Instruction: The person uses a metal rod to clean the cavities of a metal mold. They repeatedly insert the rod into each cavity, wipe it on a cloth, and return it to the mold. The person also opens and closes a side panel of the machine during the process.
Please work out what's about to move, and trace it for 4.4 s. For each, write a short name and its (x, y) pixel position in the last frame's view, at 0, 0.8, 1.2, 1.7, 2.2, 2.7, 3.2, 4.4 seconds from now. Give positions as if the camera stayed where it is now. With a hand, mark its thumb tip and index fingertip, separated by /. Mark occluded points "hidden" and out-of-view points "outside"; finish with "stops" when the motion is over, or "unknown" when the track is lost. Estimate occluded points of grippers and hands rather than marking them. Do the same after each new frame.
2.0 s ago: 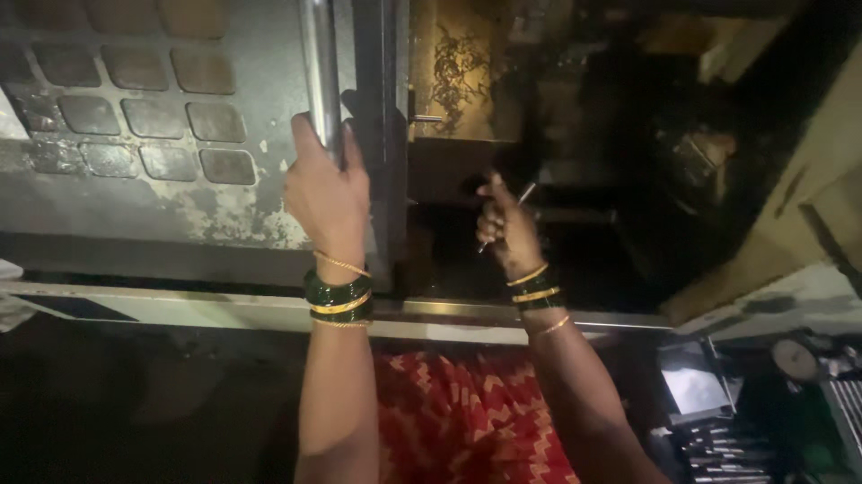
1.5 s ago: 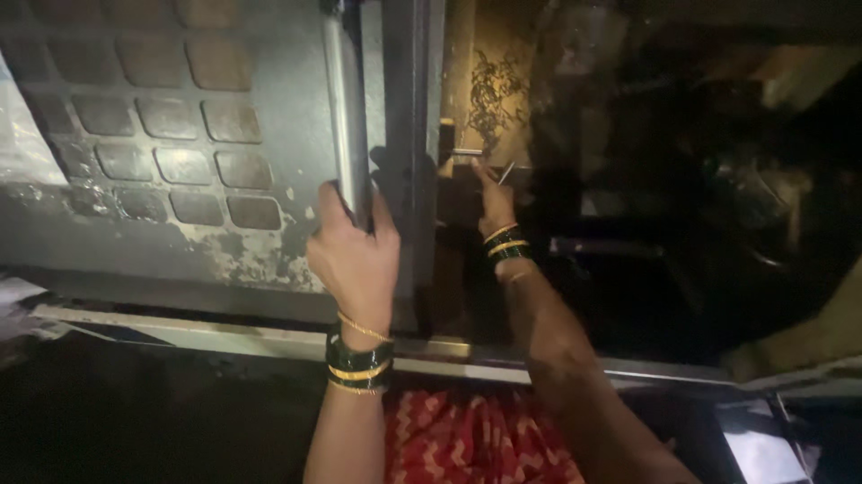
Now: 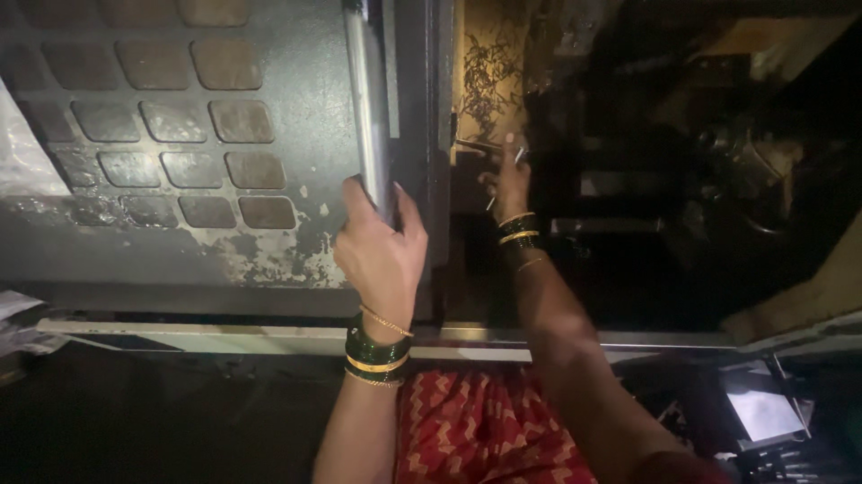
grey sliding machine door with handle: (191, 169) (198, 166) (198, 167) (199, 169) (187, 170) (187, 162) (172, 163) (471, 174)
slim steel rod: (475, 145) (479, 143) (473, 142) (474, 143) (461, 143) (452, 134) (452, 134) hidden
slim steel rod: (508, 176) (515, 175) (494, 181) (495, 185) (484, 182) (470, 157) (471, 177) hidden
left hand: (398, 186)/(371, 191) (405, 190)/(378, 192) (406, 189)/(380, 191) (405, 191)/(381, 196) (380, 185)/(357, 186) (374, 178)/(338, 165) (359, 181)/(350, 175) (760, 171)/(712, 149)
right hand: (511, 138)/(494, 150) (495, 151)/(503, 157) (467, 176)/(488, 139) (469, 178)/(488, 145) (462, 172)/(465, 156) (476, 153)/(468, 122) (484, 182)/(469, 136) outside

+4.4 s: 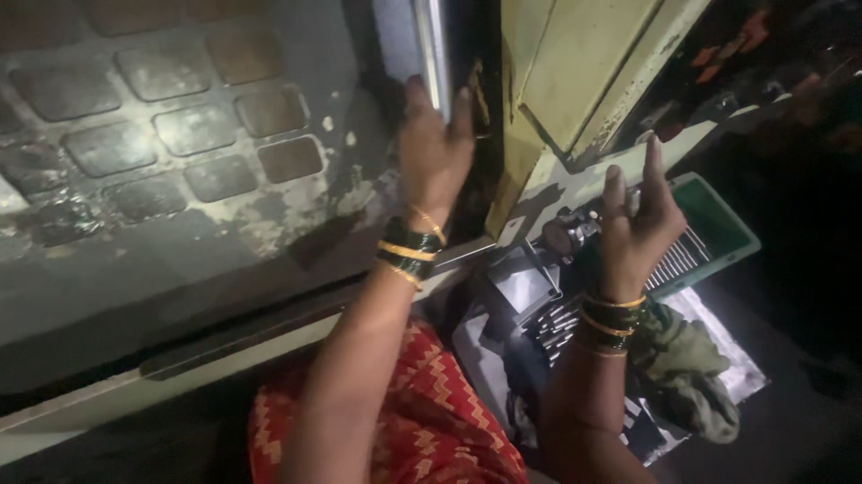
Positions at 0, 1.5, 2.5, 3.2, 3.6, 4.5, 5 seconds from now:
grey sliding machine door with handle: (193, 130) (308, 231) stops
slim steel rod: hidden hidden (601, 294) (564, 287) (558, 286) (554, 278) (552, 281)
left hand: (462, 90)/(429, 79) (538, 338)/(543, 320) (515, 337)/(512, 321) (508, 315)/(511, 318) (507, 316)/(520, 302) (513, 305)/(524, 286) (513, 296)/(524, 278)
right hand: (616, 171)/(661, 137) (622, 156)/(662, 125) (567, 273)/(564, 269) (524, 285)/(529, 278) (533, 305)/(536, 289) (538, 291)/(540, 279) (542, 289)/(546, 276)

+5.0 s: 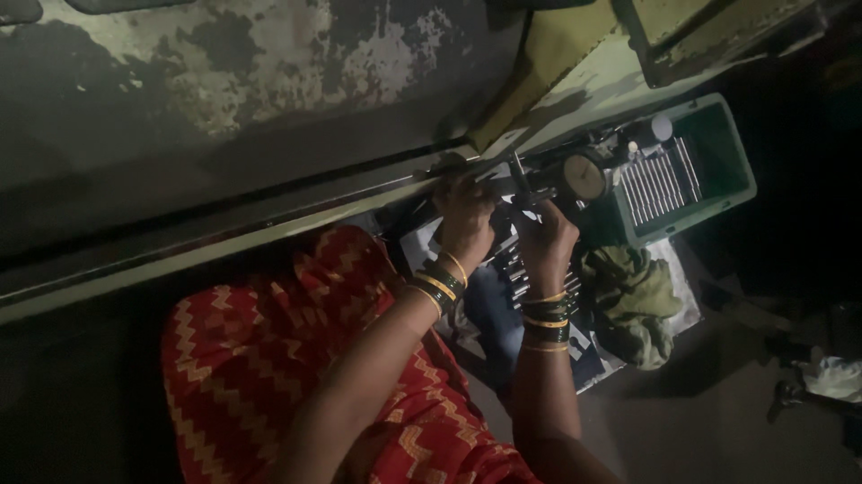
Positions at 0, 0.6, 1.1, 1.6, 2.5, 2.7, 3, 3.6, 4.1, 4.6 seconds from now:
slim steel rod: (531, 204) (532, 204) hidden hidden (523, 254) (488, 232) (420, 262) (403, 260) stops
square steel snap gauge: hidden hidden hidden (584, 322) (503, 271) (458, 242) (411, 264) (404, 263) (401, 263) (413, 257)
left hand: (482, 214)/(498, 196) (487, 212)/(498, 195) (511, 276)/(515, 263) (542, 307)/(539, 300) (495, 262)/(501, 266) (434, 241)/(448, 240) (403, 230)/(415, 250) (394, 226)/(404, 250) (361, 236)/(411, 218) (416, 242)/(424, 233)
right hand: (517, 211)/(525, 198) (514, 210)/(522, 199) (545, 242)/(538, 239) (571, 319)/(585, 318) (511, 274)/(515, 256) (483, 254)/(488, 236) (444, 283)/(434, 257) (432, 273)/(428, 257) (438, 278)/(433, 262) (431, 279)/(428, 259)

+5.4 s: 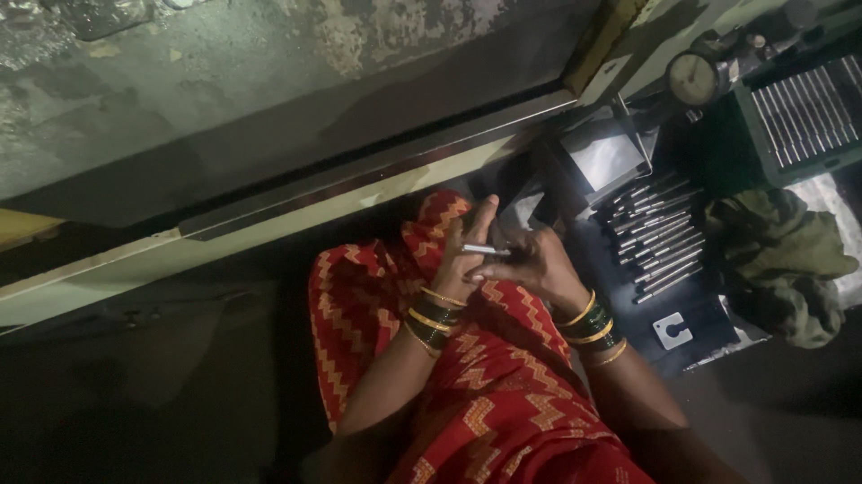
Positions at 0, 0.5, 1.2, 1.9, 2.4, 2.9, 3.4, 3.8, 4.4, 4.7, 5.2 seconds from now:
slim steel rod: (488, 250) (509, 269) (642, 228) hidden hidden (645, 246) (533, 229) (521, 236) (512, 236) (524, 237) (513, 239)
square steel snap gauge: (672, 331) (672, 331) (672, 331) (672, 331) (680, 325) (625, 274) (528, 234) (522, 234) (527, 225) (525, 231) (510, 236)
square steel snap gauge: (493, 249) (517, 266) (629, 243) (712, 296) stops
left hand: (494, 238)/(492, 199) (462, 195)/(469, 216) (551, 229)/(561, 229) (614, 277)/(613, 285) (613, 284)/(608, 288) (602, 271)/(600, 265) (503, 204)/(528, 218) (496, 197)/(528, 216) (528, 217)/(530, 213) (510, 216)/(526, 209) (511, 231)/(515, 213)
right hand: (484, 274)/(503, 259) (495, 268)/(504, 267) (633, 242)/(628, 232) (670, 322)/(690, 309) (668, 321)/(687, 308) (636, 273)/(638, 270) (559, 208)/(557, 225) (544, 212)/(541, 207) (539, 213)/(533, 201) (540, 209)/(525, 204) (507, 260)/(512, 240)

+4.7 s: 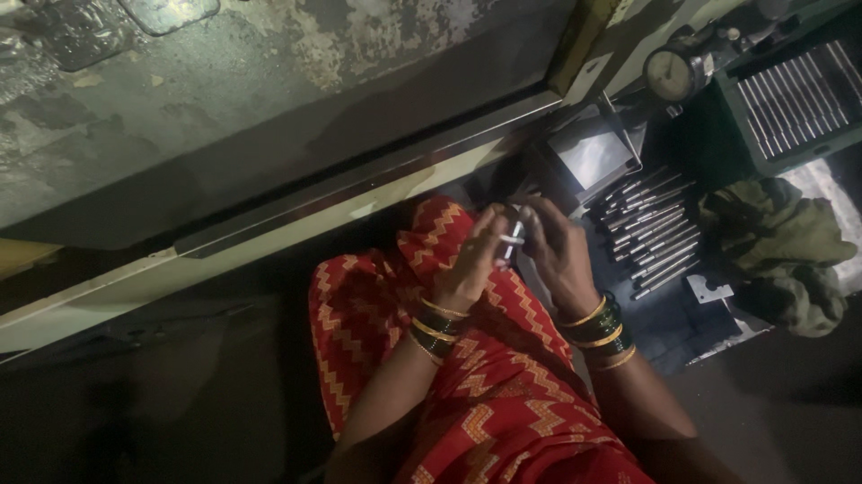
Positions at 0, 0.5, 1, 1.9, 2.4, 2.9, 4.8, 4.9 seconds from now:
slim steel rod: (512, 241) (502, 243) (540, 259) (659, 290) outside outside outside outside
square steel snap gauge: (510, 235) (498, 240) (525, 265) (664, 315) (673, 302) stops
olive green rag: (774, 229) (774, 229) (774, 229) (774, 229) (774, 229) (774, 229) (543, 231) (480, 246)
left hand: (496, 221)/(514, 212) (501, 234)/(505, 216) (472, 194)/(483, 220) (598, 255)/(600, 274) (598, 257)/(601, 273) (584, 251)/(587, 263) (509, 200)/(523, 190) (510, 226)/(522, 211)
right hand: (525, 212)/(511, 208) (497, 264)/(502, 243) (515, 261)/(519, 261) (666, 308)/(662, 305) outside/(858, 123) (859, 60)/outside (596, 252)/(590, 207) (519, 271)/(506, 219)

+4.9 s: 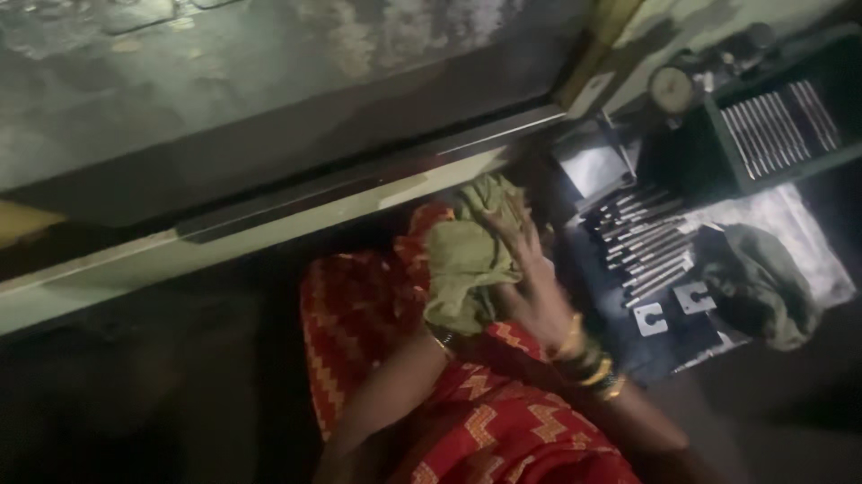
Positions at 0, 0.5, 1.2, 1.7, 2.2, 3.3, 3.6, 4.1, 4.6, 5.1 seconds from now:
slim steel rod: hidden hidden hidden (664, 250) (687, 259) hidden hidden hidden outside outside
olive green rag: (474, 255) (530, 234) (823, 231) (797, 252) (797, 252) hidden hidden hidden hidden hidden
left hand: (499, 238)/(510, 225) (538, 252)/(544, 224) (597, 266)/(612, 269) (602, 286)/(613, 286) (606, 289)/(615, 290) outside outside outside outside outside
right hand: (507, 281)/(499, 231) (512, 251)/(546, 198) (756, 249)/(839, 236) (633, 274)/(681, 228) (643, 269)/(668, 240) (500, 153)/(513, 154) outside outside outside outside

